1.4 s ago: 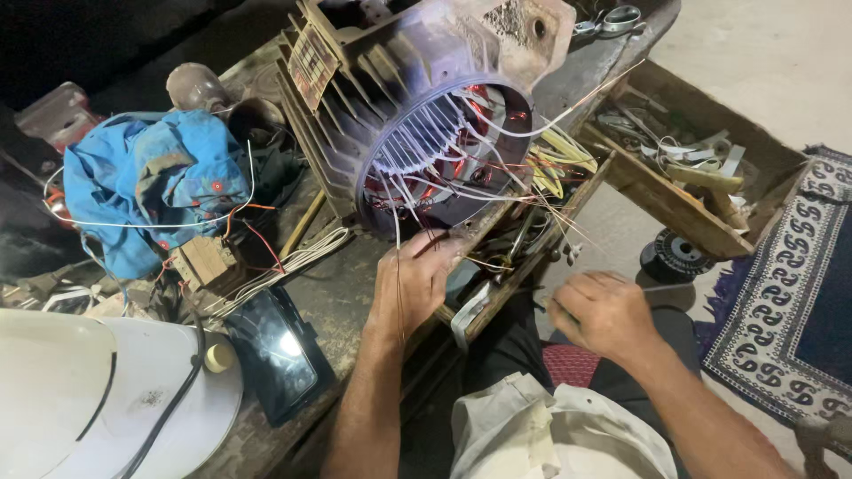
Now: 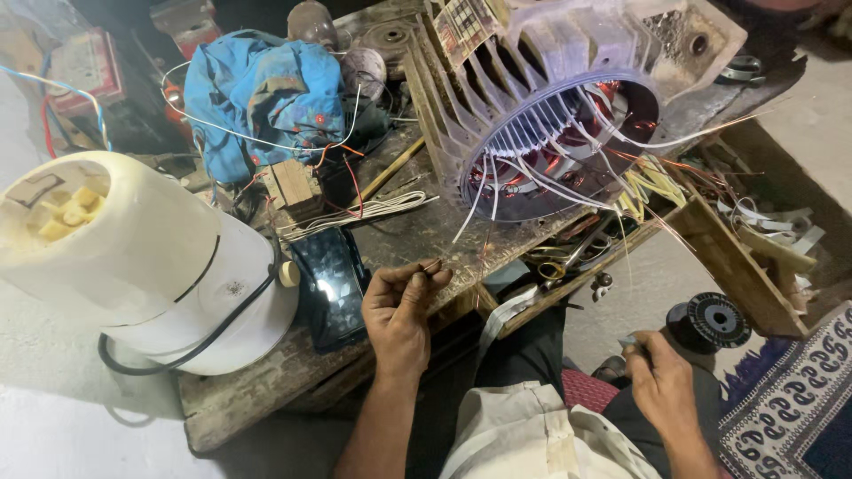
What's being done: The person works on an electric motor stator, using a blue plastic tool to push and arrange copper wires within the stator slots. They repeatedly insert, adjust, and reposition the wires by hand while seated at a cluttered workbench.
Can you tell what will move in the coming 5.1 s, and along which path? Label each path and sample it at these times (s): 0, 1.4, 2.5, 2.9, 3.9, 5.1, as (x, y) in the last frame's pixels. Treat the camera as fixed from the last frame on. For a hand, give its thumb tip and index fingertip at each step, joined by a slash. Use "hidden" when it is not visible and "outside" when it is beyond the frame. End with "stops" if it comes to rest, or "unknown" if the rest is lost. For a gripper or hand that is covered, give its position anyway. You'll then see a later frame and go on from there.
long flat blue tool: (631, 345) (547, 356) (616, 394) (623, 371) (584, 240) (665, 204)
white-sleeved copper lead wire: (454, 242) (484, 238) (501, 196) (542, 184) (536, 195) (532, 201)
left hand: (417, 278)/(417, 274) (465, 286)/(469, 239) (481, 215)/(495, 195) (492, 227)/(534, 209) (509, 222)/(536, 195) (503, 224)/(518, 211)
right hand: (633, 350)/(632, 340) (488, 264)/(480, 268) (598, 330)/(588, 315) (586, 313)/(578, 304) (530, 213)/(550, 214) (529, 220)/(555, 217)

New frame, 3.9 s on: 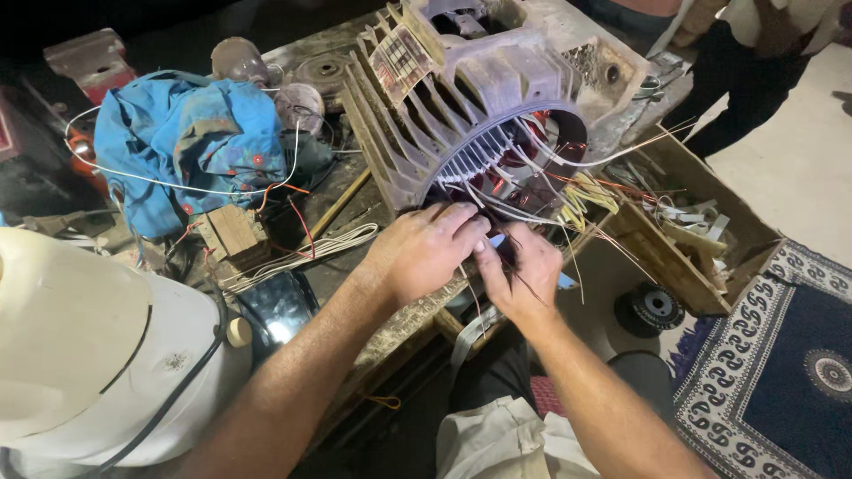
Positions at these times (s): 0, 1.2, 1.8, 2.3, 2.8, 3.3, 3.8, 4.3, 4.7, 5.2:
long flat blue tool: (530, 261) (597, 222) (535, 295) (555, 316) (485, 305) (562, 315) (511, 332) (585, 375) (539, 320) (578, 374)
white-sleeved copper lead wire: (479, 224) (476, 230) (492, 250) (496, 248) (487, 229) (491, 246) (484, 236) (484, 269) (474, 249) (483, 269)
left hand: (458, 251)/(479, 222) (452, 253)/(465, 239) (451, 249)/(472, 226) (459, 247)/(468, 230) (466, 251)/(470, 226) (457, 251)/(464, 234) (456, 252)/(458, 239) stops
right hand: (476, 240)/(495, 239) (476, 248)/(500, 243) (516, 288)/(521, 291) (563, 264)/(554, 283) (493, 232)/(482, 252) (554, 294)/(543, 299) (477, 258)/(483, 233) (539, 295)/(527, 285) (481, 247)/(469, 245) (526, 297)/(515, 290)

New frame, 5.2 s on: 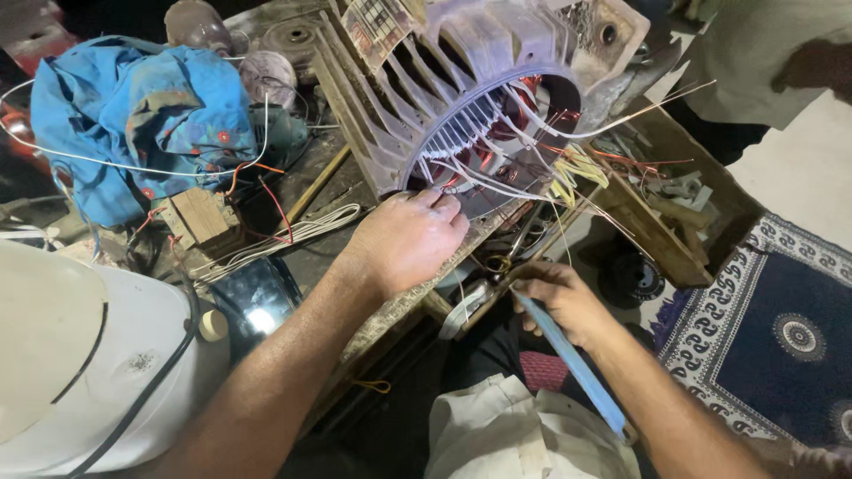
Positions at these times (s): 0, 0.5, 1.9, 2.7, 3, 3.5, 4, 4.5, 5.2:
long flat blue tool: (572, 359) (512, 333) (532, 342) (534, 310) (486, 270) (564, 266) (577, 202) (611, 233) (482, 297)
white-sleeved copper lead wire: (473, 257) (466, 233) (480, 229) (481, 233) (475, 225) (476, 243) (465, 232) (474, 247) (472, 230)
right hand: (518, 283)/(506, 275) (473, 246)/(459, 240) (504, 271)/(514, 231) (505, 273)/(496, 268) (462, 235)/(460, 238) (553, 258)/(543, 267) (461, 251)/(472, 230) (500, 288)/(511, 276) (493, 237)/(485, 261)

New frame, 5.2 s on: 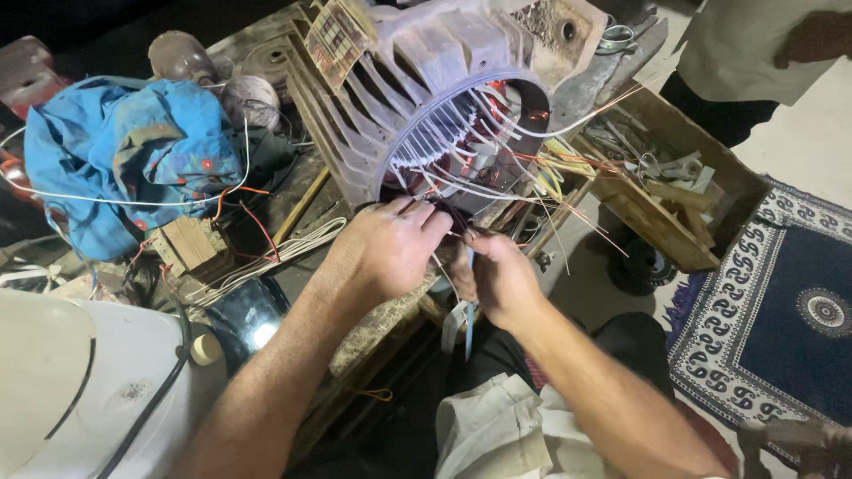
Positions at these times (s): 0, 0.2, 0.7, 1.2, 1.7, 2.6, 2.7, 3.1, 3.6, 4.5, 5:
long flat blue tool: (470, 299) (509, 319) (463, 309) (495, 284) (515, 306) (551, 346) (558, 361) (560, 242) (570, 204) (504, 323) (515, 315)
white-sleeved copper lead wire: (454, 234) (463, 243) (455, 229) (456, 237) (457, 234) (453, 262) (458, 260) (465, 259) (443, 259) (452, 252) (457, 249)
right hand: (476, 239)/(471, 263) (529, 265)/(519, 288) (468, 234)/(463, 261) (494, 295)/(489, 269) (478, 262)/(481, 236) (479, 286)/(467, 280) (494, 297)/(482, 287) (486, 247)/(496, 230) (445, 263)/(456, 249) (462, 283)/(476, 284) (523, 281)/(516, 298)

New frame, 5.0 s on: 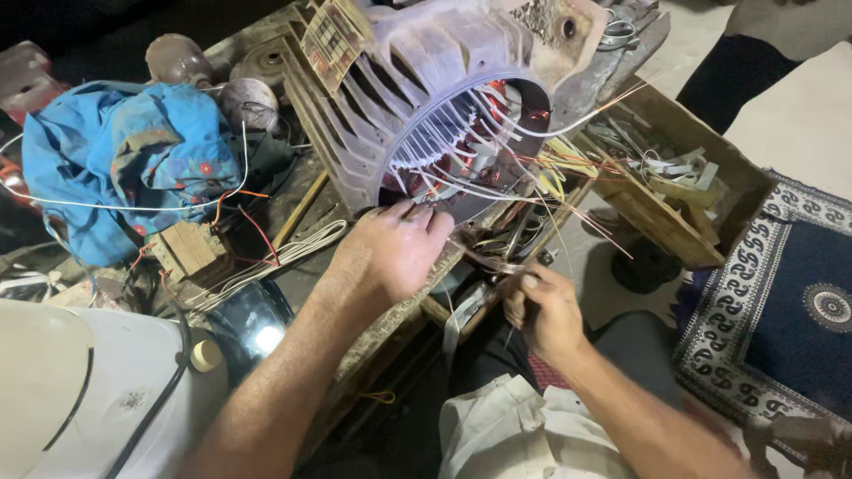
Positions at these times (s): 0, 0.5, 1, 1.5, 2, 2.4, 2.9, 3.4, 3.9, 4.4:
long flat blue tool: (519, 314) (468, 317) (477, 323) (548, 297) (464, 319) (572, 260) (574, 214) (518, 319) (517, 335) hidden
white-sleeved copper lead wire: (462, 247) (455, 237) (458, 237) (464, 247) (457, 233) (460, 248) (451, 244) (462, 243) (463, 244) (447, 234)
left hand: (428, 244)/(431, 224) (430, 247)/(435, 224) (427, 249)/(432, 226) (422, 250)/(431, 221) (428, 252)/(433, 231) (414, 251)/(426, 231) (427, 256)/(429, 242) (422, 247)/(433, 221) (421, 253)/(431, 228) (431, 256)/(431, 229)
right hand: (528, 280)/(520, 297) (473, 240)/(465, 258) (481, 251)/(467, 280) (556, 267)/(546, 291) (466, 233)/(449, 255) (546, 256)/(538, 256) (457, 270)/(470, 253) (487, 278)/(490, 296) (536, 259)/(526, 283) (462, 268)/(462, 236)

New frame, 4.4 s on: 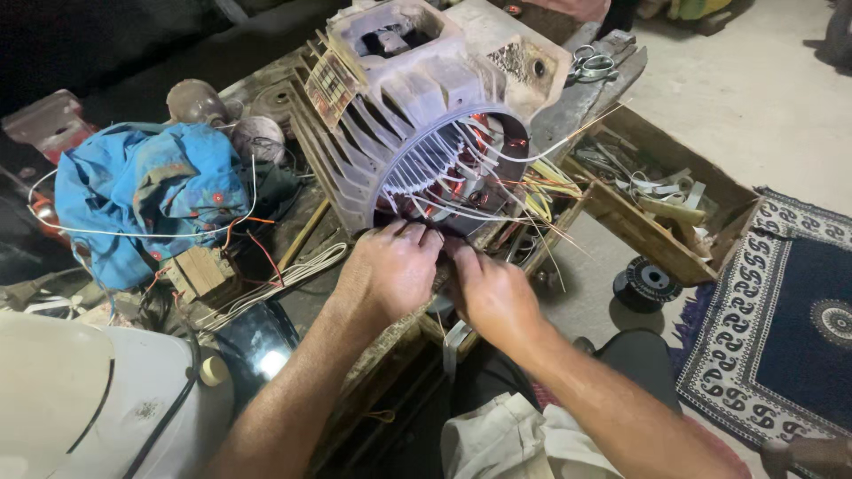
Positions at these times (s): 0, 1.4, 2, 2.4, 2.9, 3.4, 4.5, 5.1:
long flat blue tool: hidden (505, 264) (531, 316) (563, 224) (596, 264) (467, 326) (600, 338) (607, 346)
white-sleeved copper lead wire: (443, 247) (463, 260) (454, 266) (448, 266) (452, 266) (444, 256) (358, 241) (342, 242)
left hand: (429, 268)/(428, 243) (418, 270)/(438, 242) (419, 270)/(435, 246) (429, 270)/(432, 250) (417, 268)/(428, 247) (420, 266)/(428, 245) (347, 250)/(345, 234) (283, 269)/(303, 251)
right hand: (458, 279)/(456, 249) (491, 271)/(494, 260) (509, 308)/(524, 307) (452, 272)/(469, 253) (506, 303)/(520, 298) (464, 257)/(457, 263) (600, 334)/(591, 337) (606, 328)/(600, 335)

